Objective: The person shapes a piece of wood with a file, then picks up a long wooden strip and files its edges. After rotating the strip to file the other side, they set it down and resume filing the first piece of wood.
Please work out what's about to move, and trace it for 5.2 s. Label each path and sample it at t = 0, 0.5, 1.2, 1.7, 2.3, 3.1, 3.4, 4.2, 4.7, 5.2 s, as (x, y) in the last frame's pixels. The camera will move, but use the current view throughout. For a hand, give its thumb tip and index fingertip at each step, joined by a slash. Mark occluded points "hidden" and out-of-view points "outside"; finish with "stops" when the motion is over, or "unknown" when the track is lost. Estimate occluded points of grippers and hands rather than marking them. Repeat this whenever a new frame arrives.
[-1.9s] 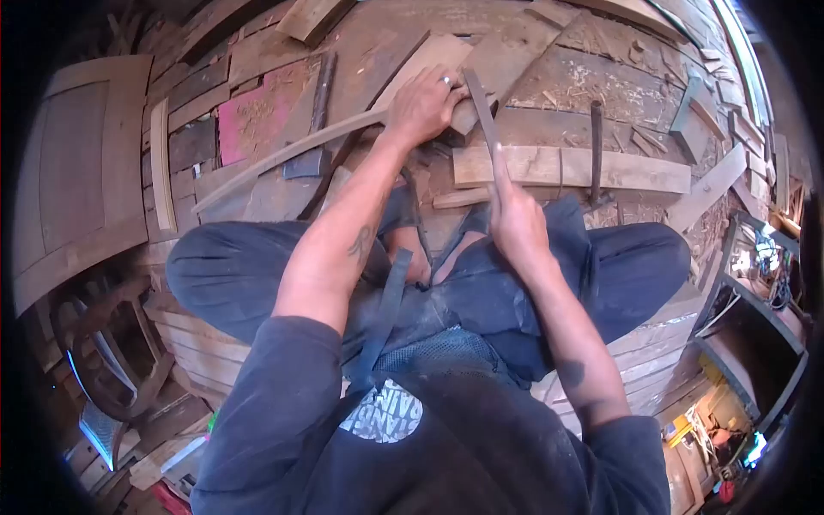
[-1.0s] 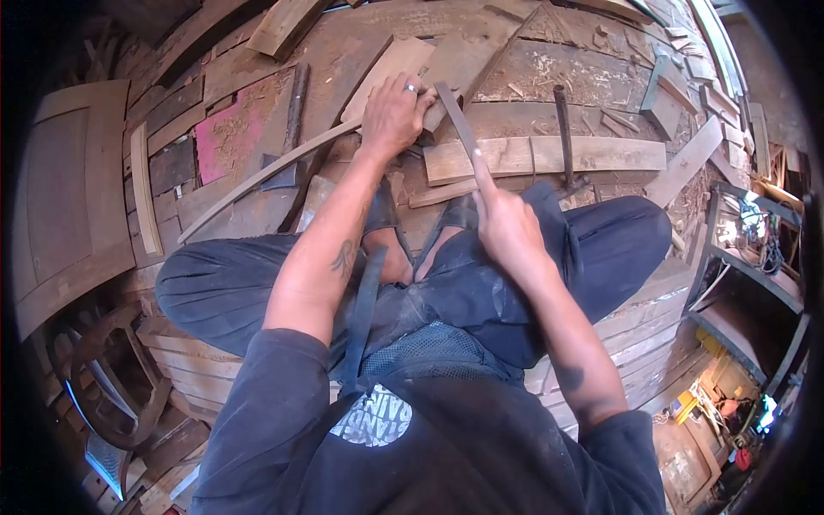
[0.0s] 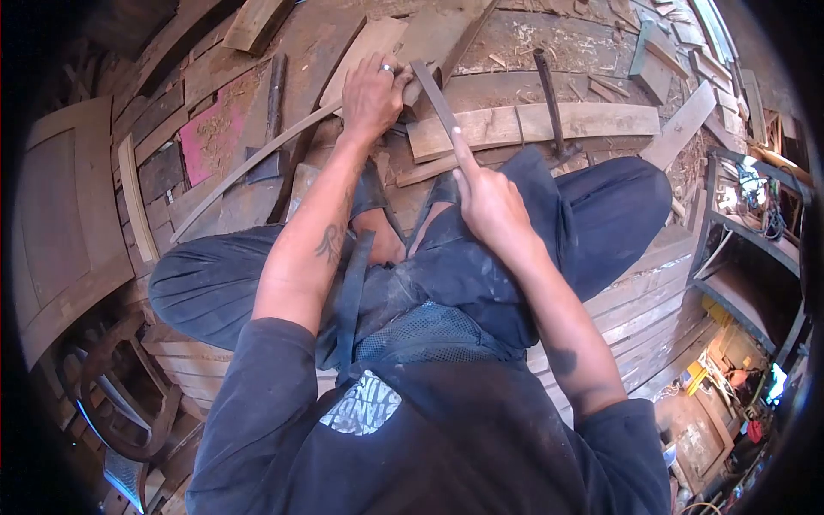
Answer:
flat metal rasp file: (445, 113) (439, 96) (448, 113) (440, 96) (511, 50) (435, 101) (435, 95) (453, 95) (436, 108) (419, 76)
long thin curved wooden strip: (279, 140) (281, 146) (293, 133) (293, 140) (281, 145) (285, 146) (283, 147) (276, 128) stops
left hand: (407, 70)/(396, 67) (408, 77)/(396, 72) (410, 76)/(398, 71) (411, 82)/(400, 77) (406, 81)/(400, 70) (410, 85)/(401, 78) (410, 91)/(402, 82) (395, 69)/(393, 64) stops
right hand: (458, 171)/(458, 124) (455, 151)/(455, 108) (460, 169)/(460, 125) (451, 150)/(450, 106) (495, 116)/(516, 66) (450, 158)/(448, 113) (448, 155)/(449, 112) (465, 155)/(466, 109) (447, 172)/(450, 128) (429, 138)/(432, 95)

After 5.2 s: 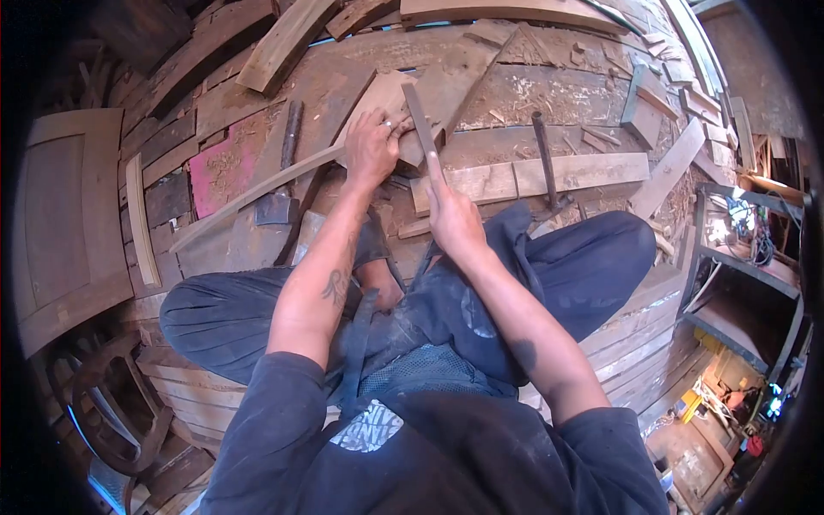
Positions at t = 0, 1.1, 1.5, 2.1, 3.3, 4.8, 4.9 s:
flat metal rasp file: (426, 138) (430, 147) (434, 158) (434, 154) (449, 147) (464, 111) (458, 130)
right hand: (433, 197)/(437, 157) (441, 210)/(442, 167) (447, 220)/(445, 179) (443, 215)/(445, 174) (461, 205)/(459, 165) (466, 152)/(468, 118) (468, 188)/(467, 151)

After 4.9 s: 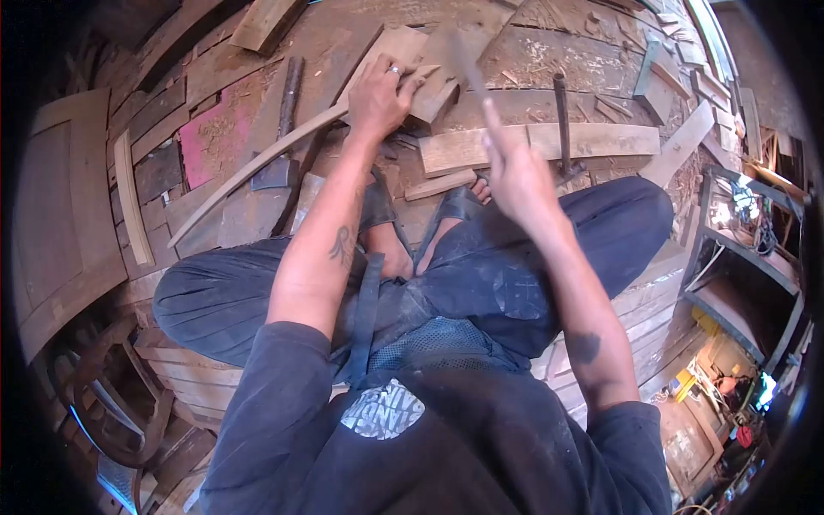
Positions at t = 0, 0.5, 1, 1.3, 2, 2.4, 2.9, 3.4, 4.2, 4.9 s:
flat metal rasp file: (479, 85) (445, 87) outside (457, 96) (446, 104) (441, 100) (431, 77) (421, 56) (423, 64) (442, 98)
left hand: (421, 79)/(409, 73) (413, 73)/(408, 69) (412, 67)/(406, 65) (411, 68)/(398, 70) (401, 49)/(386, 74) (404, 58)/(389, 84) (404, 58)/(390, 82) (405, 55)/(390, 77) (399, 59)/(395, 72) (399, 65)/(394, 72)
right hand: (489, 146)/(487, 108) (457, 141)/(456, 101) (468, 32)/(474, 3) (472, 158)/(469, 117) (459, 170)/(460, 126) (461, 166)/(455, 124) (442, 129)/(440, 92) (432, 101)/(431, 68) (440, 118)/(439, 80) (455, 157)/(453, 120)

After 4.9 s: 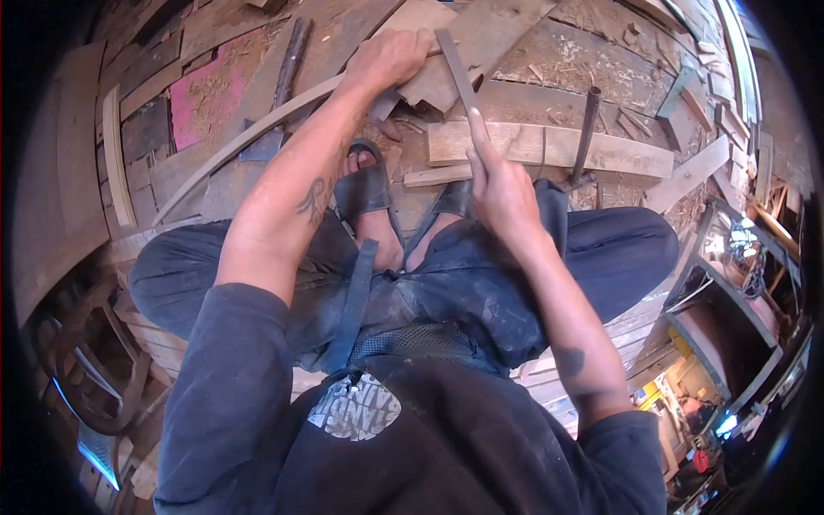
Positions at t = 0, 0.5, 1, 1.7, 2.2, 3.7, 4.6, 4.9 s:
flat metal rasp file: (465, 90) (462, 52) (476, 87) (463, 69) (483, 9) (448, 29) (452, 78) (449, 62)
long thin curved wooden strip: (277, 115) (272, 118) (278, 115) (278, 118) (271, 123) (274, 132) (269, 127) (272, 121)
left hand: (420, 41)/(413, 48) (425, 48)/(420, 49) (425, 36)/(411, 48) (426, 30)/(404, 49) (424, 37)/(420, 43) (417, 58)/(398, 65) (410, 42)/(394, 59) (407, 43)/(389, 60)
right hand: (468, 158)/(473, 116) (469, 111)/(474, 76) (481, 154)/(486, 113) (469, 125)/(472, 84) (486, 64)/(492, 27) (464, 61)/(463, 31) (461, 140)/(463, 96) (455, 121)/(457, 81)

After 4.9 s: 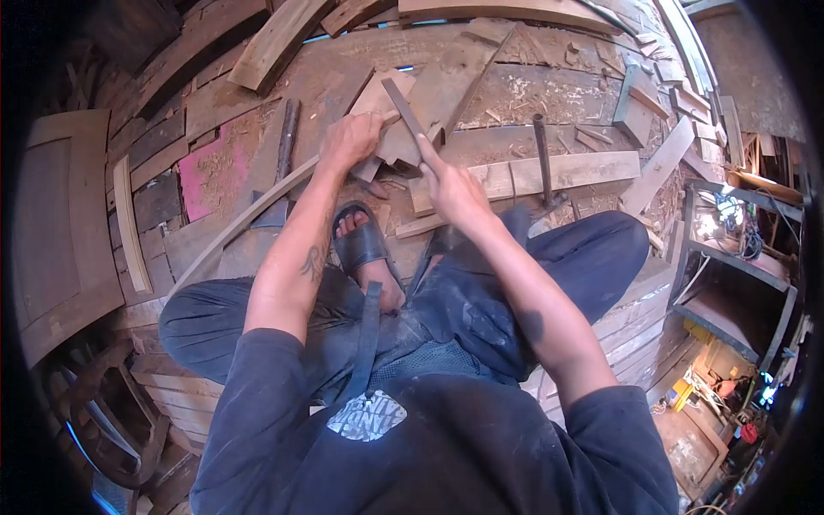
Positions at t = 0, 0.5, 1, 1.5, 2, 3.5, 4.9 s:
flat metal rasp file: (412, 124) (464, 147) (438, 154) (443, 99) (434, 106) (431, 112) (437, 141)
long thin curved wooden strip: (277, 191) (291, 190) (289, 193) (292, 194) (299, 191) (288, 194) (297, 195)
left hand: (378, 113)/(366, 130) (399, 117)/(391, 123) (394, 113)/(385, 120) (394, 116)/(385, 124) (394, 110)/(385, 117) (390, 109)/(376, 115) (387, 103)/(379, 110)
right hand: (425, 171)/(422, 138) (471, 205)/(471, 166) (452, 217)/(452, 177) (449, 148)/(449, 113) (436, 149)/(437, 116) (442, 156)/(441, 122) (454, 195)/(450, 159)

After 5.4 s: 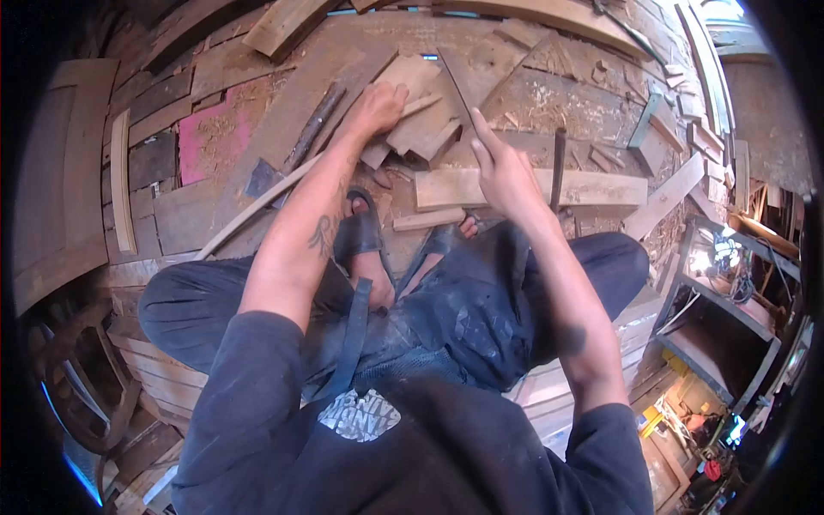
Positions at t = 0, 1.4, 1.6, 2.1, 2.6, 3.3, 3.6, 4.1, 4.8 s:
flat metal rasp file: (469, 103) (453, 157) (444, 104) (440, 134) (483, 121) (587, 110) (297, 210) (501, 205) (511, 179)
long thin curved wooden strip: (301, 173) (280, 177) (284, 175) (285, 171) (254, 210) (230, 352) (438, 168) (432, 226) (433, 291)
left hand: (398, 95)/(396, 99) (419, 124)/(399, 114) (418, 125)/(397, 115) (418, 121)/(398, 114) (387, 131)/(425, 93) (354, 194)/(391, 122) (390, 262)/(416, 179) (427, 254)/(452, 187) (405, 297)/(455, 243)
right hand: (476, 145)/(476, 111) (465, 220)/(466, 177) (454, 148)/(453, 114) (447, 189)/(447, 152) (481, 166)/(487, 131) (531, 253)/(590, 170) (468, 303)/(607, 295) (563, 349)/(575, 283) (527, 231)/(513, 213)

